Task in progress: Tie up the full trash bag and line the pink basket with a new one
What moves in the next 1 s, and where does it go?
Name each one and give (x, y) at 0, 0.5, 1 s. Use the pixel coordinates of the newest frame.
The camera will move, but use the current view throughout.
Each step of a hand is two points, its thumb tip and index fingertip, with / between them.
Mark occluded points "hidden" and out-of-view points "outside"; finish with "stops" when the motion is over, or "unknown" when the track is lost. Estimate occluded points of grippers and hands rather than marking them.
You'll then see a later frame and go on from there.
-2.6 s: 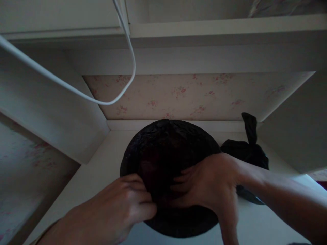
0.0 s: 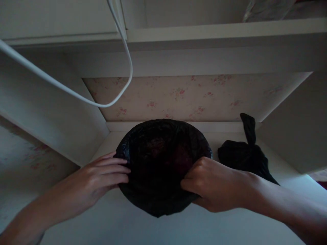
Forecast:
left hand: (118, 178)/(132, 181) (164, 215)/(166, 193) (125, 179)/(130, 191)
right hand: (192, 194)/(192, 194) (180, 202)/(181, 202) (191, 190)/(190, 193)

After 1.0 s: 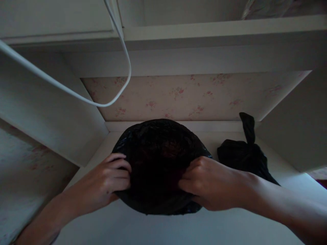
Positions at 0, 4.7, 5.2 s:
pink plastic basket: (161, 167) (181, 174) (181, 174)
open black bin liner: (161, 167) (179, 176) (181, 172)
left hand: (125, 179)/(130, 192) (134, 182)/(124, 161) (136, 172)/(141, 162)
right hand: (190, 189)/(190, 192) (228, 193)/(232, 165) (231, 174)/(228, 147)

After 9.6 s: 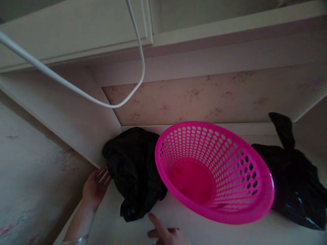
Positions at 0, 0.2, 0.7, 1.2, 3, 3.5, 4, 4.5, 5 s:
open black bin liner: (134, 171) (133, 174) (134, 173) (135, 174) (121, 175) (123, 175) (121, 177) (122, 178) (119, 180)
tied black trash bag: (294, 182) (294, 182) (294, 182) (294, 182) (286, 181) (317, 156) (291, 101) (201, 139) (198, 167)
left hand: (100, 168)/(107, 166) (111, 183)/(114, 181) (119, 192)/(118, 178) (121, 191)/(119, 184) (140, 170)/(143, 164) (140, 168)/(142, 162) (139, 169)/(142, 164) (139, 165)/(139, 161) (196, 172)/(196, 168)
right hand: outside/(145, 216) (161, 223)/(159, 197) (165, 210)/(162, 196) (160, 216)/(152, 201) (273, 156)/(286, 157) outside outside (207, 113)/(207, 115) (194, 155)/(195, 157)

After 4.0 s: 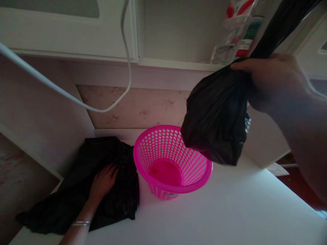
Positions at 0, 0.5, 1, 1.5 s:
open black bin liner: (92, 185) (93, 185) (96, 178) (96, 178)
tied black trash bag: (219, 112) (173, 137) (171, 161) (170, 164)
left hand: (114, 173)/(118, 168) (115, 168)/(115, 165) (167, 161)/(168, 159) (163, 156)/(165, 150)
right hand: (231, 67)/(236, 65) (175, 117)/(176, 119) (167, 151)/(168, 153) (174, 160)/(169, 159)

